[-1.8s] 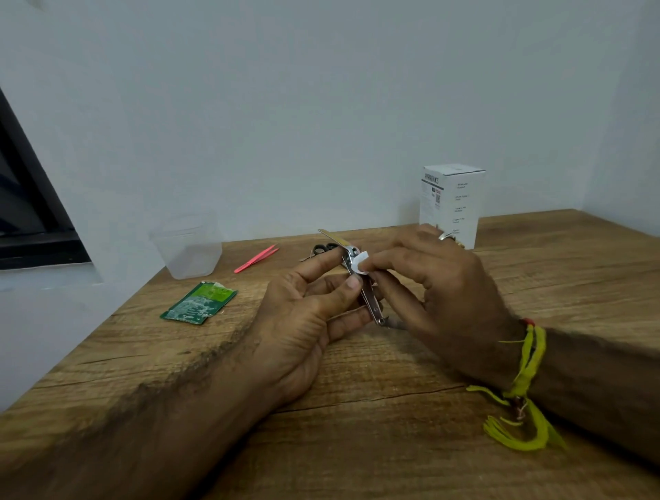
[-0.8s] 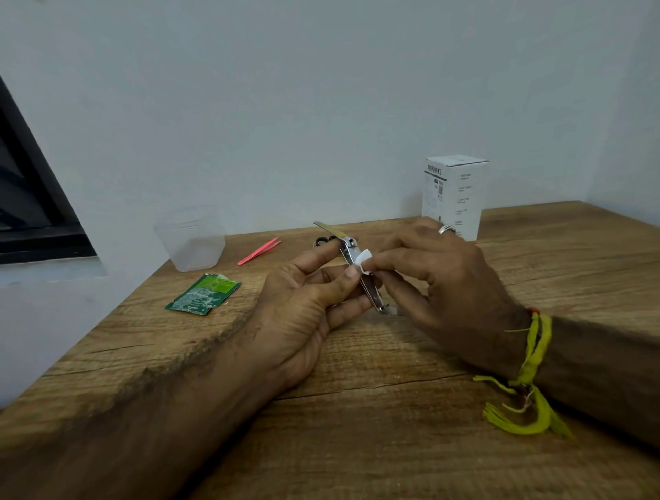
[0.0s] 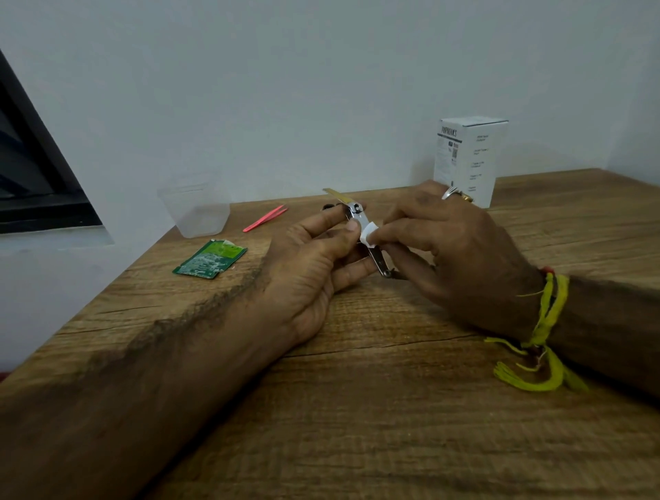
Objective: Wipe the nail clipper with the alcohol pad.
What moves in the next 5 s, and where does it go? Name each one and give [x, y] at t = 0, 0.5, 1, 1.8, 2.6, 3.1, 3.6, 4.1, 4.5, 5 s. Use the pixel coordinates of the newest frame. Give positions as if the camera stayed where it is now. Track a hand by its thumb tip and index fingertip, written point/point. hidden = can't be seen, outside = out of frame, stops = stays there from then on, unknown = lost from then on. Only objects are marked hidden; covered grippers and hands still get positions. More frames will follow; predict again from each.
silver nail clipper with yellow lever: [369, 239] [362, 235] [357, 235] [344, 236] [334, 229] [338, 230] [336, 232] [333, 234] [331, 236] [327, 234]
small white alcohol pad: [369, 234] [365, 241] [360, 255] [360, 260] [356, 260] [361, 261] [362, 266] [368, 270] [371, 271] [376, 271]
left hand: [356, 229]/[359, 211] [350, 226]/[355, 206] [345, 221]/[348, 207] [344, 224]/[342, 207] [336, 210]/[331, 200] [340, 216]/[333, 204] [338, 217]/[331, 202] [338, 221]/[327, 203] [337, 223]/[326, 203] [332, 222]/[319, 202]
right hand: [384, 241]/[374, 236] [383, 243]/[376, 241] [379, 263]/[370, 254] [381, 254]/[367, 254] [377, 269]/[365, 264] [379, 270]/[368, 265] [374, 274]/[371, 270] [381, 281]/[373, 277] [386, 279]/[372, 279] [384, 270]/[364, 269]

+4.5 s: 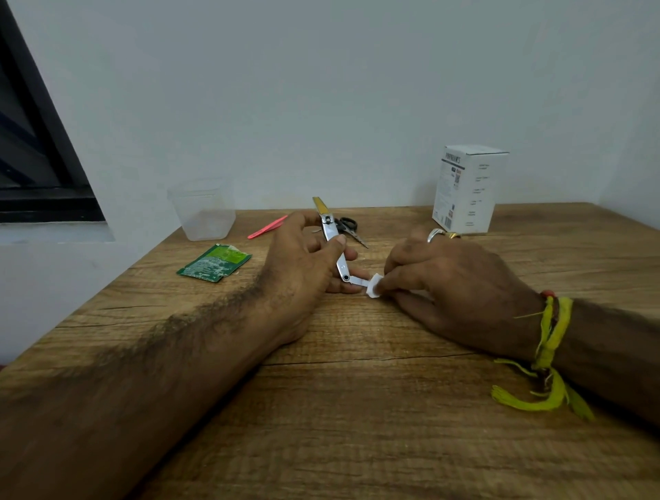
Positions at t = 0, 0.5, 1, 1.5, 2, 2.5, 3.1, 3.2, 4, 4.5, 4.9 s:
silver nail clipper with yellow lever: [336, 248] [333, 247] [330, 243] [333, 227] [330, 212] [328, 212] [382, 257] [385, 255] [397, 261] [364, 247] [373, 228]
small white alcohol pad: [373, 286] [378, 285] [389, 281] [402, 241] [378, 271] [384, 269] [401, 255] [402, 253] [422, 242] [406, 259] [419, 244]
left hand: [343, 237]/[334, 217] [338, 235]/[327, 215] [333, 230]/[322, 213] [334, 213]/[322, 199] [332, 197]/[313, 182] [337, 204]/[319, 191] [395, 263]/[396, 222] [398, 265]/[404, 220] [390, 279]/[429, 234] [356, 249]/[355, 252] [356, 234]/[361, 240]
right hand: [388, 294]/[374, 293] [387, 286]/[367, 283] [395, 279]/[380, 281] [414, 237]/[408, 228] [376, 259]/[368, 263] [383, 256]/[380, 255] [394, 272]/[383, 254] [397, 270]/[384, 253] [413, 211]/[399, 240] [402, 233]/[405, 249] [419, 230]/[417, 237]

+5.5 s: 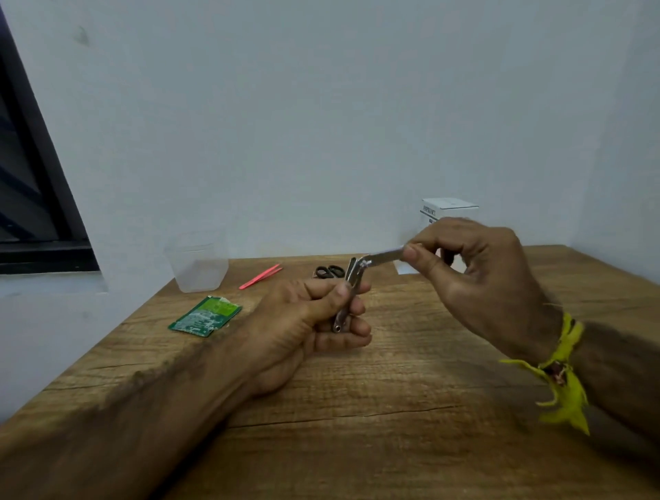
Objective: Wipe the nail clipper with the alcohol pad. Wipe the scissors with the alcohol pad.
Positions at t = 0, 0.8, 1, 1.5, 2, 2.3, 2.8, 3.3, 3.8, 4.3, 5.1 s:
silver nail clipper with yellow lever: [349, 292] [354, 291] [352, 293] [338, 295] [335, 288] [278, 263] [186, 202] [196, 245] [204, 280] stops
small white alcohol pad: [405, 267] [371, 271] [365, 274] [380, 270] [374, 253] [325, 254] [344, 236] [356, 237] [378, 230] [390, 232] [363, 246]
small black-handled scissors: [330, 273] [330, 273] [330, 273] [330, 273] [330, 273] [330, 273] [330, 273] [330, 273] [330, 273] [340, 279] [324, 290]
left hand: [353, 291]/[369, 295] [351, 285]/[366, 284] [347, 287]/[363, 288] [338, 283]/[348, 285] [335, 292]/[334, 278] [284, 269]/[274, 262] [188, 206]/[173, 198] [212, 237]/[187, 223] [324, 267]/[320, 262] [343, 276]/[350, 277] [328, 299]/[325, 290]
right hand: [402, 252]/[406, 264] [373, 293]/[372, 274] [370, 297]/[368, 276] [384, 283]/[380, 274] [366, 252]/[371, 229] [322, 255]/[337, 237] [344, 241]/[347, 224] [355, 241]/[362, 221] [379, 236]/[382, 219] [390, 236]/[393, 219] [362, 254]/[365, 246]

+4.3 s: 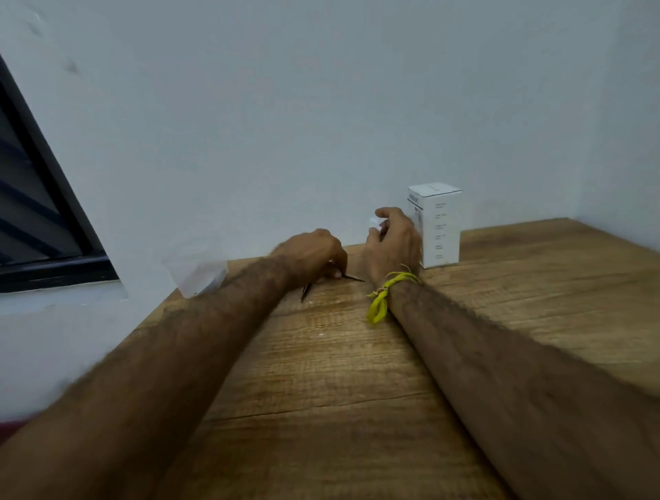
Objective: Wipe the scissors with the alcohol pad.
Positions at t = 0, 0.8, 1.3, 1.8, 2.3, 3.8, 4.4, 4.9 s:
small white alcohol pad: [375, 224] [349, 241] [342, 264] [336, 252] [314, 263] [316, 272] [313, 282] [314, 282]
small black-handled scissors: [332, 273] [309, 288] [320, 294] [331, 306] [321, 303] stops
left hand: [334, 270]/[341, 271] [313, 296]/[310, 288] [331, 306]/[318, 295] [344, 312]/[328, 305] [342, 315]/[332, 293] [341, 317]/[330, 295] [340, 319]/[331, 295] [339, 316]/[329, 285]
right hand: [376, 229]/[378, 211] [348, 248]/[353, 240] [342, 268]/[346, 263] [341, 251]/[337, 246] [326, 265]/[322, 260] [328, 274]/[322, 270] [327, 283]/[319, 278] [329, 277]/[322, 272]

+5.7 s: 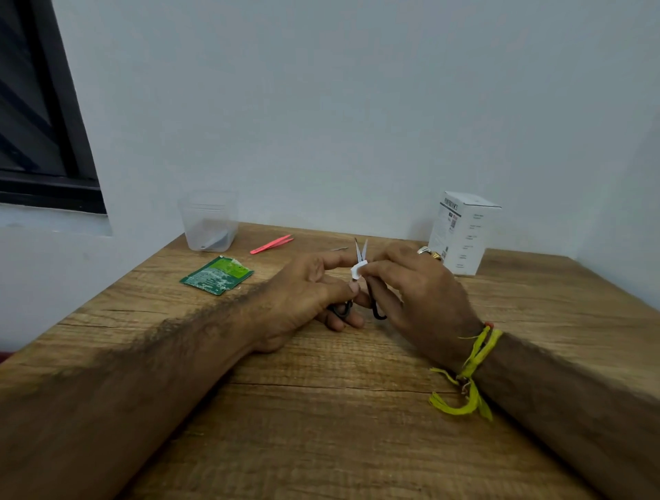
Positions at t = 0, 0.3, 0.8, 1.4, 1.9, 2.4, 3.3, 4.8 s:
small white alcohol pad: [359, 270] [363, 269] [365, 275] [371, 280] [368, 271] [375, 269] [368, 284] [381, 316]
right hand: [369, 276]/[361, 271] [374, 277]/[365, 272] [374, 283]/[363, 278] [387, 288]/[376, 284] [384, 278]/[373, 273] [388, 278]/[383, 273] [384, 290]/[379, 286] [393, 325]/[380, 322]

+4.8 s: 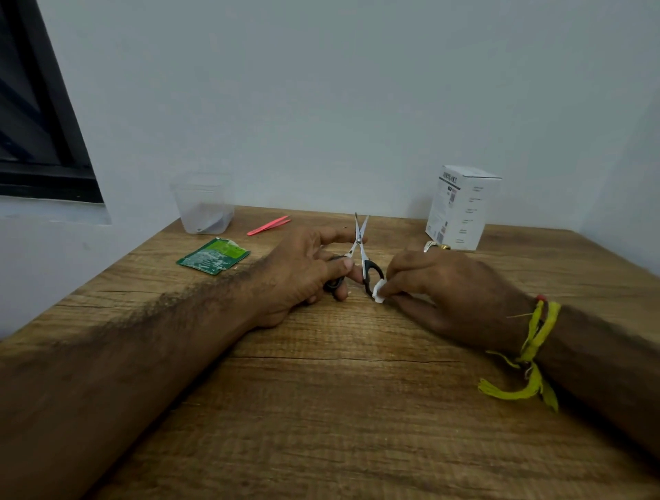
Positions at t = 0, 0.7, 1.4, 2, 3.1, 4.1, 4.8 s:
small white alcohol pad: [378, 291] [383, 262] [375, 265] hidden hidden hidden hidden
small black-handled scissors: [358, 258] [360, 256] [357, 257] [361, 256] [374, 262] [367, 292] [356, 255]
left hand: [350, 264]/[362, 233] [350, 266]/[364, 235] [351, 265]/[365, 235] [357, 266]/[361, 233] [358, 266]/[376, 241] [377, 286]/[378, 275] [355, 255]/[360, 240]
right hand: [391, 298]/[377, 297] [398, 266]/[389, 261] [393, 275]/[381, 270] [378, 277]/[373, 284] [387, 295]/[365, 305] [410, 302]/[379, 306] [375, 288]/[363, 291]

